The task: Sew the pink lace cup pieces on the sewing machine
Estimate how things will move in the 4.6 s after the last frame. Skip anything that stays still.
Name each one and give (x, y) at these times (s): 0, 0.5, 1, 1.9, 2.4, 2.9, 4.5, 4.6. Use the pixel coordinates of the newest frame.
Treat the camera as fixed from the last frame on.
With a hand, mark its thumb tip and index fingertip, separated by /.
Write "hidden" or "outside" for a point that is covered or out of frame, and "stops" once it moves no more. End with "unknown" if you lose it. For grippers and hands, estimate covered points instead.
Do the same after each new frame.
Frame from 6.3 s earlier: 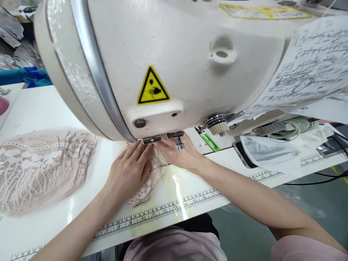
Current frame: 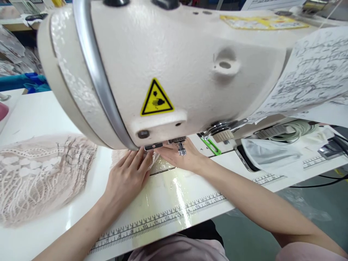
left hand: (149, 165)/(152, 152) (145, 166)/(149, 161) (144, 165)/(149, 153) (148, 166)/(151, 151) (148, 165)/(151, 152) (145, 165)/(152, 157) (147, 164)/(149, 151) (148, 164)/(150, 151)

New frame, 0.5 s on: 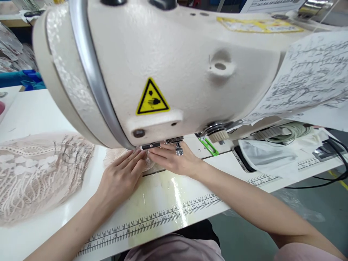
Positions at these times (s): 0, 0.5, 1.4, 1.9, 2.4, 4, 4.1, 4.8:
pink lace cup piece: (133, 154) (130, 153) (128, 152) (131, 153) (132, 153) (127, 153) (126, 153) (131, 152)
left hand: (143, 165)/(147, 161) (142, 165)/(146, 152) (145, 166)/(148, 151) (145, 165)/(148, 151) (143, 165)/(150, 157) (145, 164)/(147, 151) (145, 163)/(148, 150) (147, 163)/(150, 149)
right hand: (159, 151)/(151, 153) (152, 158)/(149, 163) (158, 152)/(154, 156) (162, 147)/(156, 150) (160, 147)/(152, 149) (156, 153)/(151, 155) (160, 151)/(152, 153) unknown

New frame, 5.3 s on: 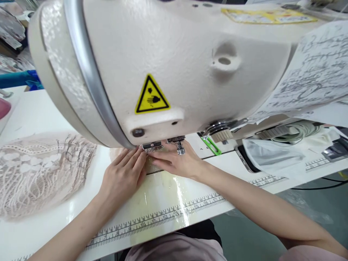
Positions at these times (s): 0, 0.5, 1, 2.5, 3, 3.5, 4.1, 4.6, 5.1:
pink lace cup piece: (130, 152) (129, 151) (129, 151) (73, 144) stops
pink lace cup piece: hidden hidden hidden (91, 93) (87, 94) (104, 88) (94, 115) (92, 119) (94, 119)
left hand: (144, 164)/(147, 151) (144, 162)/(146, 150) (145, 160)/(146, 147) (43, 167)/(46, 154) (124, 103)/(126, 100) (102, 84)/(110, 89) (83, 115)/(87, 105) stops
right hand: (153, 160)/(149, 153) (153, 158)/(147, 147) (151, 159)/(147, 144) (164, 145)/(159, 148) unknown

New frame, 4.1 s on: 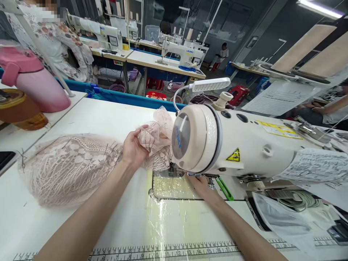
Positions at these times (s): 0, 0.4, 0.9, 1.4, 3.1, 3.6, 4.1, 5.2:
pink lace cup piece: (70, 168) (70, 168) (70, 168) (70, 168) hidden (29, 137) (153, 200) (150, 198)
right hand: (186, 169)/(184, 173) (186, 169)/(185, 176) (183, 170)/(183, 174) (184, 170)/(183, 172) (188, 167)/(186, 165) (187, 169)/(187, 170) (196, 172)/(184, 172) (189, 179)/(179, 179)

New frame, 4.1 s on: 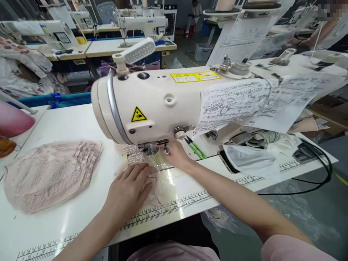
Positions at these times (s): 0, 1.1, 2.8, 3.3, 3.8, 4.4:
pink lace cup piece: (142, 183) (140, 177) (139, 171) (139, 171) (138, 168) (127, 172)
left hand: (149, 181)/(153, 171) (143, 167)/(148, 153) (144, 166)/(148, 152) (143, 165)/(148, 152) (142, 164)/(147, 152) (117, 210)/(121, 197)
right hand: (162, 146)/(151, 150) (158, 154)/(150, 157) (154, 152)/(152, 158) (154, 152)/(155, 157) (154, 151)/(150, 155) (155, 164)/(146, 169)

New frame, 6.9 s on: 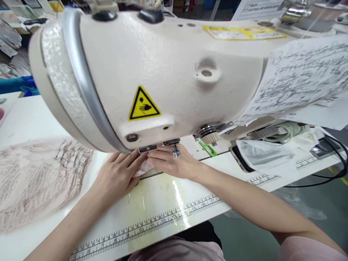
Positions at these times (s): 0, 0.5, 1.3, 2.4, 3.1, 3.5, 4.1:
pink lace cup piece: (141, 166) (143, 162) (139, 162) (141, 159) (136, 157) (130, 157) (133, 154)
right hand: (159, 153)/(153, 159) (158, 151)/(155, 156) (152, 156)/(149, 158) (156, 153)/(151, 157) (159, 149)/(149, 150) (159, 150)/(149, 150) (153, 153)/(151, 156)

